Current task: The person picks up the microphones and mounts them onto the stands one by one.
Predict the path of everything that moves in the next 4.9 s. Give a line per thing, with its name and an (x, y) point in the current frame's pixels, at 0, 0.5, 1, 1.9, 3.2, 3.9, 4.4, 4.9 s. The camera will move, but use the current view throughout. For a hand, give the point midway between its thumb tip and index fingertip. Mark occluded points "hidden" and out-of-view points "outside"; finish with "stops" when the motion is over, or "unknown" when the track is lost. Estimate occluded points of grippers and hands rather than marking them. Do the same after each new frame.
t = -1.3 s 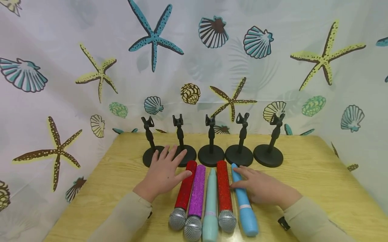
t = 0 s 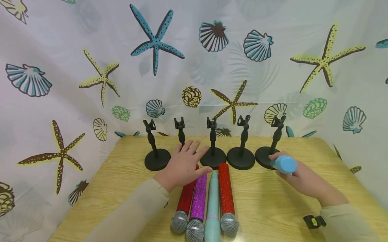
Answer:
light blue microphone: (281, 163) (301, 151) (311, 146) (311, 145) (300, 143) (278, 137) (262, 131) (254, 135)
black microphone stand: (275, 143) (275, 143) (275, 143) (275, 142) (269, 165) (253, 173) stops
left hand: (210, 155) (232, 150) (264, 143) (279, 129) (273, 156) (256, 165) (253, 166) (253, 165)
right hand: (269, 163) (285, 153) (296, 147) (299, 143) (288, 142) (267, 135) (256, 129) (247, 135)

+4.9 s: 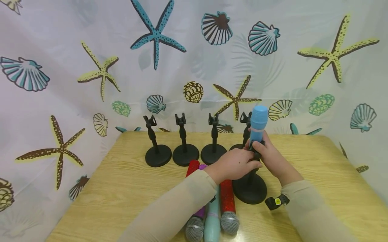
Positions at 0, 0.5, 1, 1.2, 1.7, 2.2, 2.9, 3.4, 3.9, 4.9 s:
right hand: (250, 132) (248, 136) (248, 140) (247, 143) (246, 143) (249, 140) (248, 181) stops

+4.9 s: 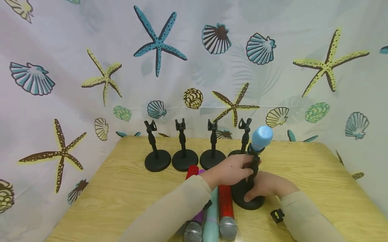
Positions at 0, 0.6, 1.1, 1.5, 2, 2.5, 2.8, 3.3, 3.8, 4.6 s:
light blue microphone: (258, 142) (258, 142) (259, 139) (261, 132) (263, 125) stops
left hand: (254, 166) (255, 163) (256, 161) (258, 156) (258, 151) stops
right hand: (244, 187) (244, 181) (246, 163) (247, 164) (251, 164) (248, 163) (247, 165) (246, 163) (247, 162) (248, 166)

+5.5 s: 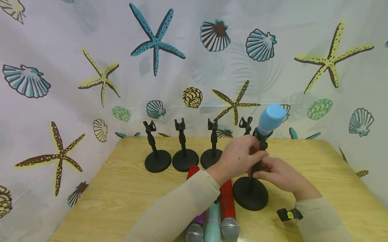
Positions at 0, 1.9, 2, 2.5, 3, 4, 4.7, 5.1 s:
light blue microphone: (268, 123) (295, 109) (294, 108) (293, 103) (291, 100) stops
black microphone stand: (255, 171) (281, 152) (281, 150) (281, 144) (280, 140) stops
left hand: (261, 152) (269, 181) (269, 180) (268, 172) (266, 168) (262, 161) (222, 152) (220, 150)
right hand: (251, 170) (273, 174) (273, 172) (273, 166) (273, 161) (263, 163) (231, 184) (227, 188)

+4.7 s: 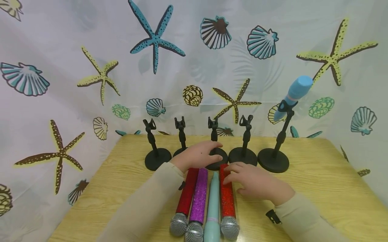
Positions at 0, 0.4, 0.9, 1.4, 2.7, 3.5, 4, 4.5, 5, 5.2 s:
red glitter microphone: (227, 202) (228, 202) (234, 189) (259, 160) (277, 140) (254, 134) (248, 135) (250, 134) (250, 137) (249, 141)
black microphone stand: (246, 143) (246, 143) (246, 143) (246, 143) (247, 155) (244, 177) stops
left hand: (223, 150) (220, 149) (229, 146) (240, 137) (251, 146) (246, 168) stops
right hand: (231, 183) (227, 187) (234, 179) (249, 158) (267, 141) (247, 135) (240, 142) (239, 144) stops

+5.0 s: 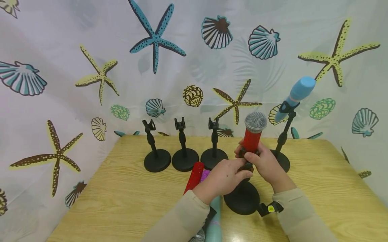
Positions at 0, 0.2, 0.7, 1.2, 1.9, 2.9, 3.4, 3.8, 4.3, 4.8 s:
red glitter microphone: (252, 138) (251, 142) (252, 142) (251, 142) (251, 143) (251, 143) (251, 143) (251, 143) (251, 141) (255, 125)
black microphone stand: (245, 181) (245, 181) (245, 181) (245, 181) (244, 181) (245, 181) (244, 181) (245, 181) (245, 181) (246, 173)
left hand: (248, 171) (248, 171) (248, 171) (248, 171) (251, 174) (248, 172) (247, 170) (248, 170) (246, 169) (249, 157)
right hand: (240, 146) (241, 147) (241, 147) (244, 148) (242, 192) (241, 193) (243, 195) (241, 186) (243, 173) (242, 168)

